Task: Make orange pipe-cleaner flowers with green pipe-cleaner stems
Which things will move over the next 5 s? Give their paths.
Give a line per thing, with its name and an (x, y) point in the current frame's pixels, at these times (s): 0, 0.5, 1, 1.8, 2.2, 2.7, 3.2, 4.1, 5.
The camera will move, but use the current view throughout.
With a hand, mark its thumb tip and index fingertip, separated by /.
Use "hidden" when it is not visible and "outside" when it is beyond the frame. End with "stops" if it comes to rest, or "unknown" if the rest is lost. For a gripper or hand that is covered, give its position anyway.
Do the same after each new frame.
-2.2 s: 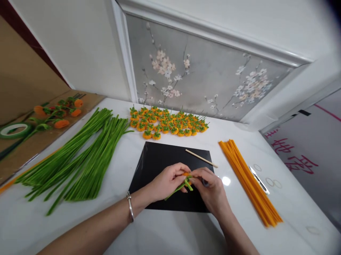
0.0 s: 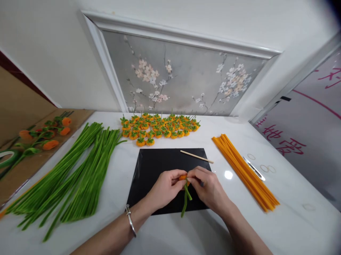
orange pipe-cleaner flower with green stem: (185, 181) (187, 180) (184, 176) (184, 178) (183, 177) (183, 185) (183, 181) (184, 179) (183, 174)
left hand: (189, 181)/(193, 178) (189, 176)/(191, 170) (184, 171)/(186, 172) (182, 173)/(187, 172) (182, 173)/(184, 175) (184, 178)/(186, 183) (182, 175)/(186, 179) (184, 170)/(185, 178) (182, 171)/(183, 170)
right hand: (191, 176)/(187, 182) (194, 171)/(190, 170) (184, 182)/(184, 181) (184, 180)/(185, 182) (186, 179)/(187, 182) (185, 182)/(187, 188) (192, 180)/(188, 181) (193, 173)/(190, 175) (187, 180)/(186, 187)

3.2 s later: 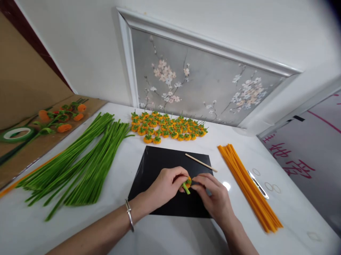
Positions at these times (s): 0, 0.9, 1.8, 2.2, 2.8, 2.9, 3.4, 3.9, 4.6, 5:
orange pipe-cleaner flower with green stem: (187, 183) (189, 181) (188, 176) (188, 179) (188, 180) (188, 180) (191, 180) (187, 188) (189, 179) (190, 180)
left hand: (187, 177)/(191, 182) (190, 172)/(190, 180) (188, 173)/(188, 172) (187, 175)/(188, 175) (185, 175)/(188, 179) (186, 176)/(188, 182) (189, 178)/(190, 180) (191, 182)/(191, 183) (190, 176)/(191, 180) (192, 176)/(192, 179)
right hand: (197, 184)/(192, 184) (198, 177)/(195, 179) (191, 183)/(189, 189) (187, 185)/(187, 194) (188, 188)/(186, 191) (189, 187)/(186, 190) (191, 181)/(190, 183) (193, 184)/(189, 187) (196, 176)/(194, 185) (196, 180)/(188, 184)

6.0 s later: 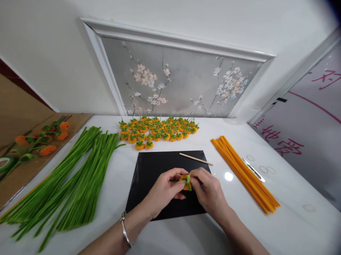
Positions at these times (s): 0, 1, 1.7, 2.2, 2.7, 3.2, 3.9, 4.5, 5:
orange pipe-cleaner flower with green stem: (186, 182) (187, 181) (187, 179) (186, 179) (184, 181) (184, 192) (187, 182) (189, 179) (188, 184)
left hand: (188, 181)/(189, 176) (183, 181)/(188, 185) (183, 182)/(188, 184) (182, 181)/(186, 184) (187, 180)/(187, 181) (187, 187)/(187, 189) (184, 180)/(186, 182) (184, 183)/(193, 183) (186, 181)/(190, 180)
right hand: (194, 176)/(190, 180) (194, 179)/(189, 183) (193, 180)/(187, 182) (189, 179)/(188, 184) (191, 177)/(189, 177) (189, 189)/(189, 194) (198, 180)/(196, 180) (193, 183)/(191, 185) (195, 181)/(193, 186)

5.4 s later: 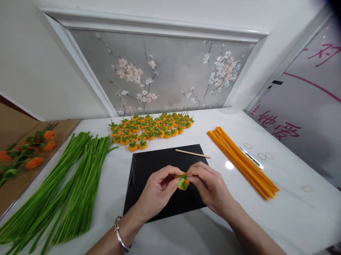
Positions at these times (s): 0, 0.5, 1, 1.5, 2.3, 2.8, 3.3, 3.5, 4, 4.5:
left hand: (181, 179)/(184, 178) (180, 179)/(183, 179) (181, 180)/(186, 181) (183, 180)/(187, 187) (182, 175)/(183, 177) (180, 174)/(181, 171) (184, 177)/(185, 179) stops
right hand: (193, 176)/(188, 182) (190, 177)/(188, 179) (193, 177)/(188, 184) (193, 178)/(191, 186) (187, 181)/(184, 180) (190, 177)/(190, 177) (189, 176)/(189, 181) (193, 174)/(188, 180) (194, 176)/(186, 181) (197, 174)/(188, 176)

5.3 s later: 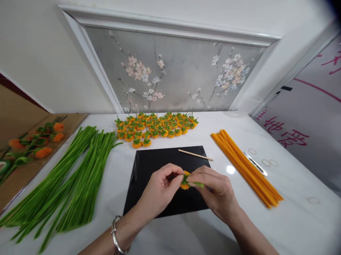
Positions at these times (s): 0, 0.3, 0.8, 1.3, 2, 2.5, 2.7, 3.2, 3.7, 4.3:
orange pipe-cleaner flower with green stem: (186, 181) (187, 182) (188, 188) (186, 179) (183, 172) (184, 175) (185, 173) (185, 175) (184, 178) (184, 179)
left hand: (184, 176)/(186, 178) (186, 174)/(188, 175) (188, 189)/(192, 189) (186, 182)/(189, 175) (181, 176)/(185, 171) (182, 180)/(187, 176) (185, 177)/(185, 171) (186, 182)/(187, 171) (178, 181)/(186, 166) (181, 180)/(186, 169)
right hand: (196, 182)/(186, 184) (195, 177)/(190, 180) (193, 182)/(181, 191) (189, 185)/(188, 177) (190, 179)/(189, 182) (194, 182)/(190, 187) (194, 173)/(192, 180) (192, 174)/(191, 176) (192, 177)/(190, 177) (193, 182)/(185, 183)

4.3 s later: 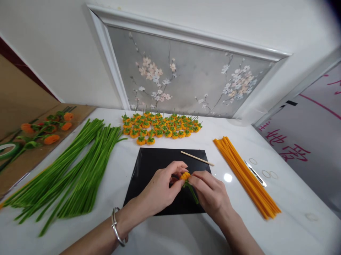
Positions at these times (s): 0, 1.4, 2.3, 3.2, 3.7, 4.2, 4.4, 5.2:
orange pipe-cleaner flower with green stem: (186, 179) (188, 182) (189, 182) (186, 182) (190, 179) (187, 186) (186, 182) (191, 179)
left hand: (182, 180)/(189, 169) (187, 178)/(193, 174) (188, 176)/(191, 171) (189, 186)/(190, 175) (189, 181)/(189, 177) (191, 181)/(193, 184) (187, 173)/(186, 170) (194, 191)/(199, 172)
right hand: (195, 182)/(187, 182) (203, 175)/(199, 171) (199, 178)/(194, 182) (198, 181)/(196, 174) (194, 185)/(197, 177) (193, 181)/(192, 179) (191, 180)/(187, 178) (193, 185)/(190, 170)

